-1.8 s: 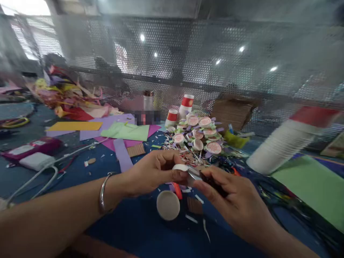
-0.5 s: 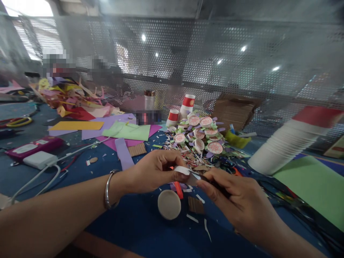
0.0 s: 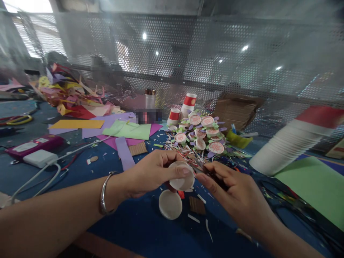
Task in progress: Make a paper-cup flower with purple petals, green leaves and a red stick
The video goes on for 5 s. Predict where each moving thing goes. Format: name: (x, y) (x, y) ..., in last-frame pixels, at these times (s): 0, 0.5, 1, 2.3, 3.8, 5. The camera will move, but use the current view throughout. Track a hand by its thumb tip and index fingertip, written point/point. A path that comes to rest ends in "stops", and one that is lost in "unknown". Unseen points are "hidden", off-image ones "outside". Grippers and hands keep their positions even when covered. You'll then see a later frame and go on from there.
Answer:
trimmed white paper cup base: (182, 176) (180, 175) (182, 173) (187, 173) (183, 170) (189, 172)
left hand: (197, 171)/(187, 174) (197, 183)/(195, 177) (193, 177)/(191, 166) (198, 198)/(199, 176) (193, 191)/(189, 161) (197, 178)/(199, 168)
right hand: (198, 173)/(200, 180) (195, 178)/(200, 187) (198, 175)/(205, 189) (202, 172)/(191, 167) (196, 174)/(195, 177) (199, 173)/(200, 181)

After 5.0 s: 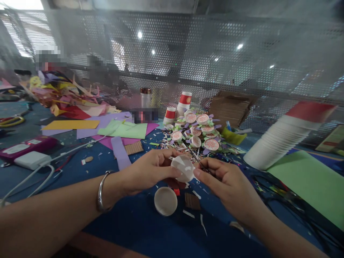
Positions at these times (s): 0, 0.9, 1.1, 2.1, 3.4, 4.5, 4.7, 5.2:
trimmed white paper cup base: (183, 168) (176, 167) (175, 169) (175, 175) (174, 175) (158, 173) (156, 173) (162, 171)
small metal thread snips: (204, 168) (201, 160) (200, 168) (200, 173) (195, 171) (197, 164) (196, 171) (190, 177)
left hand: (189, 175)/(193, 165) (186, 161)/(183, 162) (185, 163)/(180, 164) (186, 166)/(179, 171) (182, 161)/(179, 168) unknown
right hand: (192, 170)/(194, 177) (195, 164)/(196, 170) (192, 169)/(194, 176) (192, 173)/(195, 185) (191, 171)/(197, 191) (191, 168)/(196, 177) (186, 172)/(193, 182) (177, 181)/(186, 188)

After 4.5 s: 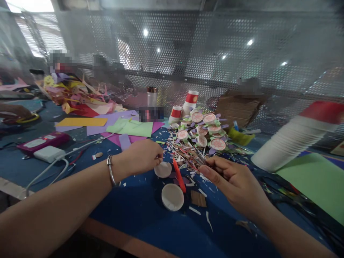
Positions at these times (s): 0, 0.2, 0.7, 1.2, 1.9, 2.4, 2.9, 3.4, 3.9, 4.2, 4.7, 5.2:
trimmed white paper cup base: (165, 170) (163, 170) (168, 168) (186, 178) (178, 143) (182, 154) (193, 159) (192, 160) hidden hidden hidden hidden
white paper cup base with rim: (173, 197) (173, 197) (173, 197) (173, 197) (187, 175) (196, 157) (195, 160) (194, 161) (198, 167) (199, 170) (195, 171) (188, 152)
small metal thread snips: (204, 162) (203, 169) (197, 175) (205, 165) (207, 164) (215, 169) (209, 176) (211, 177) (226, 169) (228, 166) (219, 166) (204, 168)
right hand: (199, 166)/(203, 175) (193, 170)/(200, 180) (184, 178)/(193, 185) (193, 166)/(194, 173) (193, 174)/(196, 179) (203, 168)/(202, 168) (205, 176)/(198, 172) (202, 177)/(198, 171) (210, 164)/(211, 164) (211, 163)/(211, 161) (205, 166)/(203, 162) (198, 168)/(193, 170)

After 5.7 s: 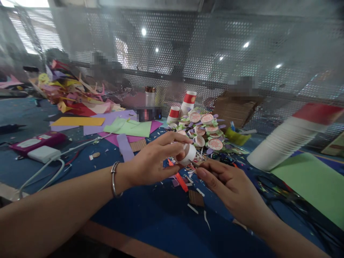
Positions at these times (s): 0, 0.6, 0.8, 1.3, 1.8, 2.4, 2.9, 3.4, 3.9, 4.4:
white paper cup base with rim: (187, 154) (185, 158) (186, 158) (183, 152) (184, 154) (184, 157) (181, 154) (189, 165) (186, 174) (186, 188)
small metal thread snips: (199, 168) (198, 169) (198, 169) (198, 168) (196, 169) (196, 169) (201, 160) (209, 164) (207, 168) (207, 177)
left hand: (181, 164)/(180, 164) (183, 169)/(180, 166) (183, 170)/(179, 167) (183, 167)/(180, 160) (185, 168)/(183, 160) (184, 169)/(180, 163) (186, 167)/(185, 146) (195, 180)/(192, 148) (191, 161)/(188, 164) (186, 196)/(182, 179)
right hand: (197, 168)/(196, 179) (195, 170)/(197, 185) (195, 170)/(202, 187) (196, 167)/(199, 182) (193, 170)/(202, 189) (192, 172)/(206, 192) (199, 162)/(203, 176) (195, 167)/(194, 165) (191, 174)/(194, 172) (188, 189)/(191, 182)

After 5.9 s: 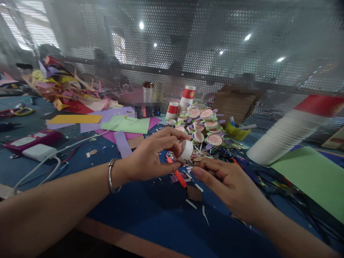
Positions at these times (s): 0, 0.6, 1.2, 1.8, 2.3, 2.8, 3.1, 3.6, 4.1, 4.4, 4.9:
white paper cup base with rim: (185, 150) (184, 151) (185, 153) (183, 156) (180, 166) (180, 173) (180, 176) (179, 185) (181, 161) stops
small metal thread snips: (196, 164) (197, 164) (197, 163) (196, 165) (202, 171) (202, 168) (201, 168) (200, 173) (202, 155) (203, 160) (203, 168)
left hand: (184, 164)/(176, 160) (182, 164)/(176, 161) (178, 164)/(178, 163) (177, 168)/(178, 165) (182, 173)/(185, 170) (190, 177)/(188, 179) (194, 179)/(190, 181) (194, 191)/(188, 192) (191, 163)/(190, 164) (190, 162)/(189, 163) (189, 169)/(192, 165)
right hand: (192, 167)/(208, 187) (195, 164)/(203, 183) (196, 164)/(201, 182) (194, 167)/(204, 186) (189, 171)/(191, 171) (188, 171)/(191, 177) (189, 172)/(192, 180) (191, 186)/(194, 193) (198, 158)/(194, 167) (194, 164)/(192, 162) (193, 169)/(196, 174)

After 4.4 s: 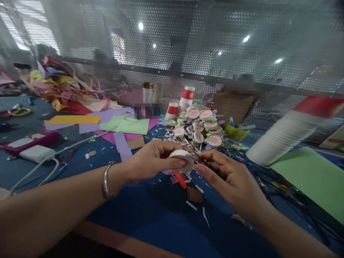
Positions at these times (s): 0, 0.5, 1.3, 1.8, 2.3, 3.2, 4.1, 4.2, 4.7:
white paper cup base with rim: (181, 161) (182, 163) (182, 168) (182, 165) (177, 165) (179, 171) (185, 178) (185, 179) (185, 182)
small metal thread snips: (203, 161) (203, 169) (203, 172) (207, 157) (202, 155) (201, 162) (211, 165) (211, 165) (210, 161)
left hand: (190, 163)/(189, 165) (189, 170)/(192, 167) (191, 173)/(188, 177) (190, 167)/(189, 170) (186, 171)/(189, 168) (190, 184)/(187, 179) (196, 173)/(191, 179) (194, 174)/(189, 180) (197, 179)/(192, 186)
right hand: (194, 166)/(192, 163) (193, 170)/(196, 175) (195, 174)/(209, 187) (201, 158)/(207, 170) (197, 158)/(198, 167) (191, 167)/(191, 169) (191, 168)/(194, 173) (192, 170)/(194, 174) (195, 172)/(199, 175)

